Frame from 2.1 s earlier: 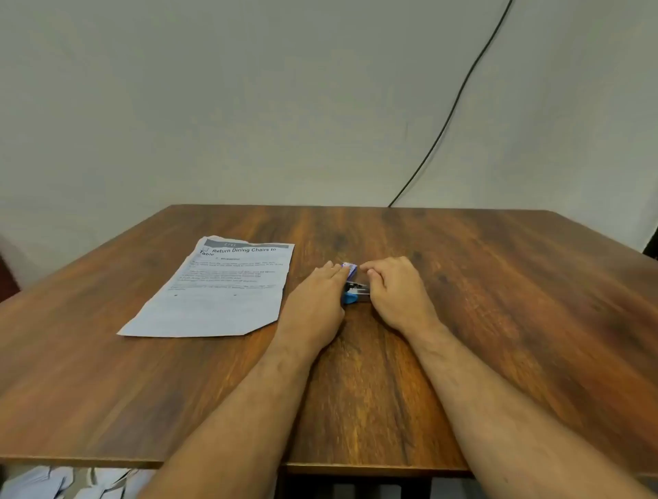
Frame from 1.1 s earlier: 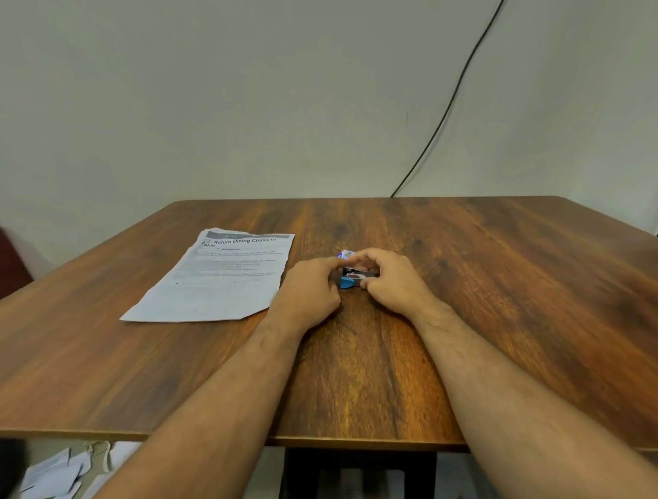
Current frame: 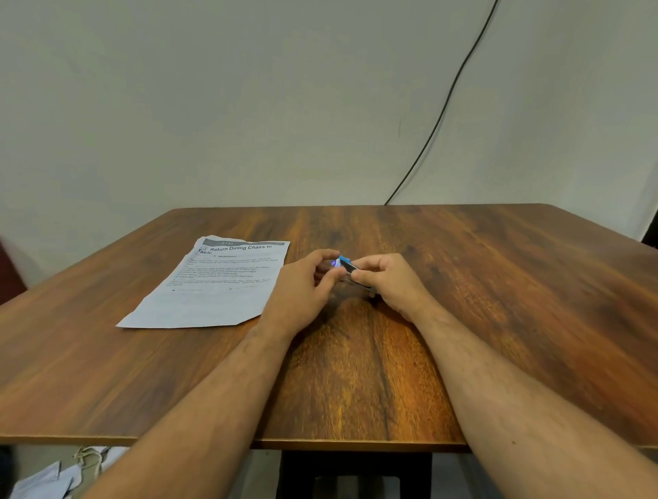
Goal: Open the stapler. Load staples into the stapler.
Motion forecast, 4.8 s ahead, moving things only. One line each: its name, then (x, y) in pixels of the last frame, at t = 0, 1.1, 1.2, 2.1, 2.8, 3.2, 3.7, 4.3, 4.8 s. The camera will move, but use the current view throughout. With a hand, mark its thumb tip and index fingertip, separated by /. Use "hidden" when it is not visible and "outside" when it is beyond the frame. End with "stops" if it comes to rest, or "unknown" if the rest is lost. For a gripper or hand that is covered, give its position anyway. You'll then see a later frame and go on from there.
blue and metal stapler: (355, 275) (358, 267) (356, 270) (369, 275) (371, 269) (384, 265) (375, 260) (365, 252) (360, 250)
left hand: (340, 267)/(340, 251) (343, 277)/(347, 270) (341, 278)/(343, 275) (332, 279)/(336, 274) (359, 251)/(359, 241) (372, 261)/(376, 235) (367, 249)/(373, 240) (358, 252)/(360, 247) (354, 250)/(355, 243)
right hand: (351, 271)/(344, 269) (360, 261)/(347, 260) (355, 264)/(345, 260) (383, 247)/(375, 245) (382, 262)/(375, 254) (383, 251)/(372, 259) (371, 259)/(361, 252) (365, 258)/(357, 247) (360, 258)/(356, 245)

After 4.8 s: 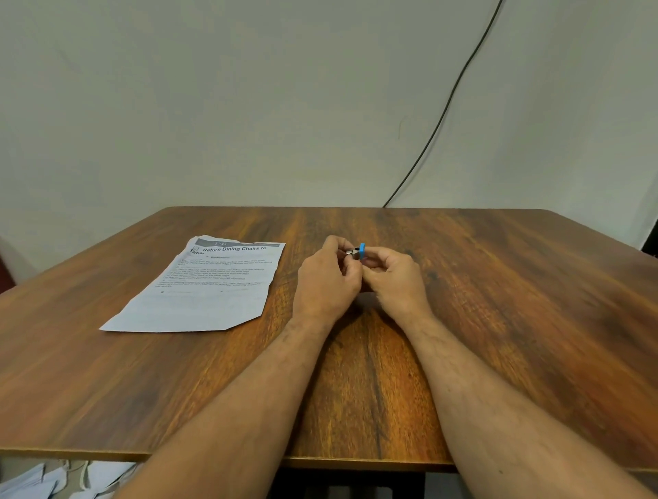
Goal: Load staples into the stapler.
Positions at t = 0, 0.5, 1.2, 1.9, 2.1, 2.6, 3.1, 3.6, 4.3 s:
blue and metal stapler: (357, 254) (352, 254) (366, 280) (363, 282) (362, 281) (358, 284) (350, 277) (345, 275) (336, 281)
left hand: (350, 254)/(352, 247) (345, 257)/(349, 255) (330, 277)/(343, 267) (342, 289)/(341, 274) (337, 285)/(338, 272) (329, 278)/(337, 274) (337, 270)/(342, 264) (337, 269)/(340, 263) (338, 292)/(330, 261)
right hand: (356, 262)/(353, 249) (351, 263)/(349, 249) (389, 268)/(402, 243) (400, 270)/(401, 256) (395, 273)/(399, 256) (380, 275)/(373, 264) (356, 280)/(347, 267) (351, 276)/(346, 267) (334, 272)/(345, 283)

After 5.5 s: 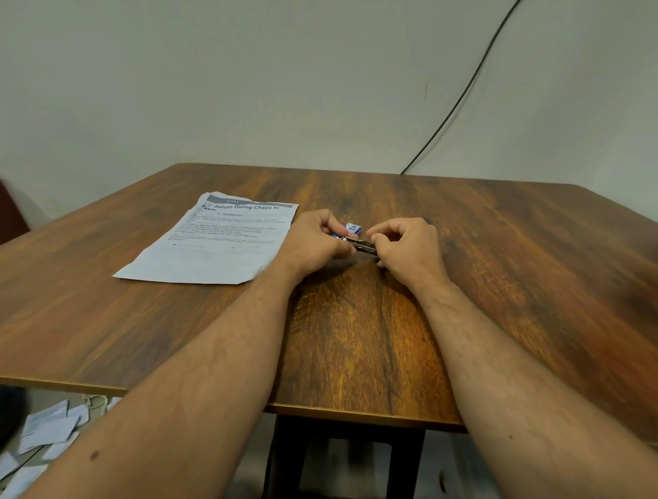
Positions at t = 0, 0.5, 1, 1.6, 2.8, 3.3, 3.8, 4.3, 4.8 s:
blue and metal stapler: (364, 247) (360, 245) (361, 247) (372, 249) (370, 243) (373, 238) (374, 234) (372, 233) (368, 242)
left hand: (349, 252)/(343, 238) (356, 252)/(345, 235) (360, 255)/(344, 242) (358, 256)/(345, 244) (348, 256)/(351, 227) (350, 250)/(359, 222) (349, 247)/(358, 222) (349, 237)/(353, 230) (349, 236)/(352, 241)
right hand: (380, 235)/(366, 236) (361, 230)/(360, 237) (356, 234)/(359, 242) (366, 238)/(363, 240) (374, 241)/(374, 236) (373, 236)/(374, 231) (373, 237)/(373, 229) (381, 243)/(373, 227) (382, 229)/(373, 225)

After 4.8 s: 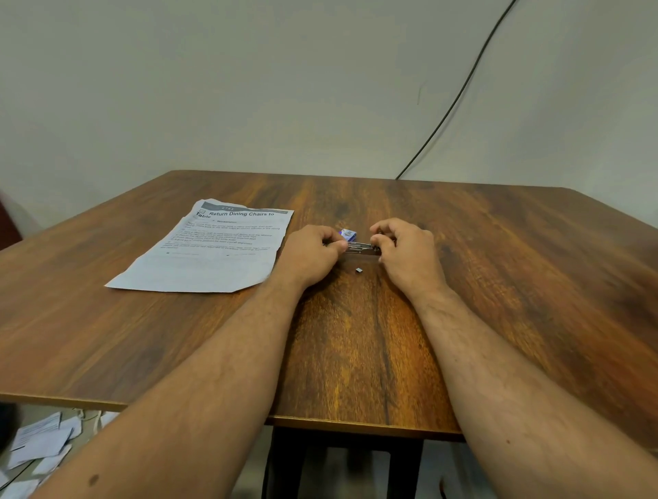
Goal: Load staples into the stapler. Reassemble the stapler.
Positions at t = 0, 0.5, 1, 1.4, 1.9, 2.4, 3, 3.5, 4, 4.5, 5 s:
small blue staple box: (347, 236) (347, 236) (348, 235) (350, 230) (347, 221) (360, 230) (358, 228) (355, 234) (354, 228) (345, 233) (343, 225)
left hand: (344, 241)/(347, 247) (339, 238)/(346, 229) (350, 245)/(354, 242) (342, 241)/(351, 241) (341, 241)/(346, 211) (339, 234)/(356, 225) (333, 239)/(350, 228) (344, 220)/(347, 228) (343, 221)/(342, 218) (351, 237)/(351, 216) (339, 231)/(338, 200)
right hand: (377, 234)/(369, 230) (377, 238)/(370, 224) (358, 261)/(360, 262) (359, 262)/(360, 265) (383, 242)/(379, 233) (403, 238)/(387, 250) (396, 238)/(384, 217) (376, 241)/(362, 221) (382, 232)/(371, 218) (378, 239)/(369, 235) (383, 235)/(373, 231)

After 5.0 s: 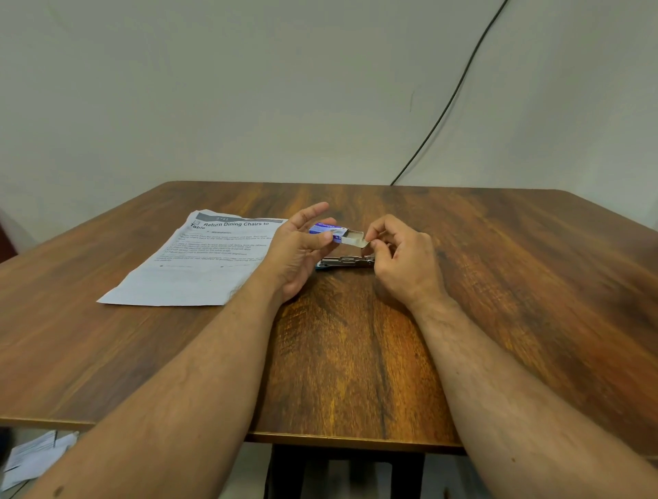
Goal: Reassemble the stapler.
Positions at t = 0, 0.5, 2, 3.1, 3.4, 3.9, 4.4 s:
left hand: (331, 239)/(330, 208) (334, 238)/(333, 213) (338, 255)/(346, 226) (323, 237)/(337, 225) stops
right hand: (375, 243)/(364, 239) (373, 244)/(363, 240) (353, 248)/(347, 238) (372, 250)/(340, 237) stops

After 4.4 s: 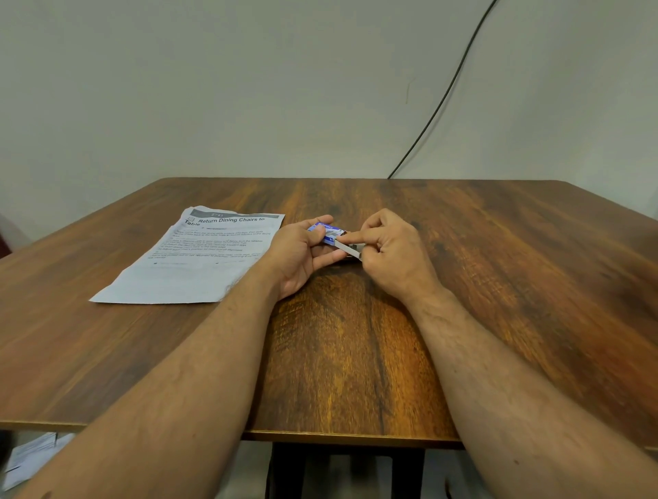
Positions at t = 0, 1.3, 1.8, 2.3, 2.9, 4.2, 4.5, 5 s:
left hand: (321, 232)/(335, 222) (329, 233)/(342, 227) (326, 232)/(340, 227) (312, 227)/(322, 221) (308, 227)/(317, 220) (311, 225)/(322, 212) (313, 225)/(324, 211) (322, 227)/(329, 214)
right hand: (368, 243)/(340, 230) (346, 246)/(345, 247) (354, 234)/(354, 235) (370, 222)/(368, 222) (377, 227)/(384, 223) (355, 241)/(345, 238) (348, 233)/(346, 242) (350, 244)/(366, 248)

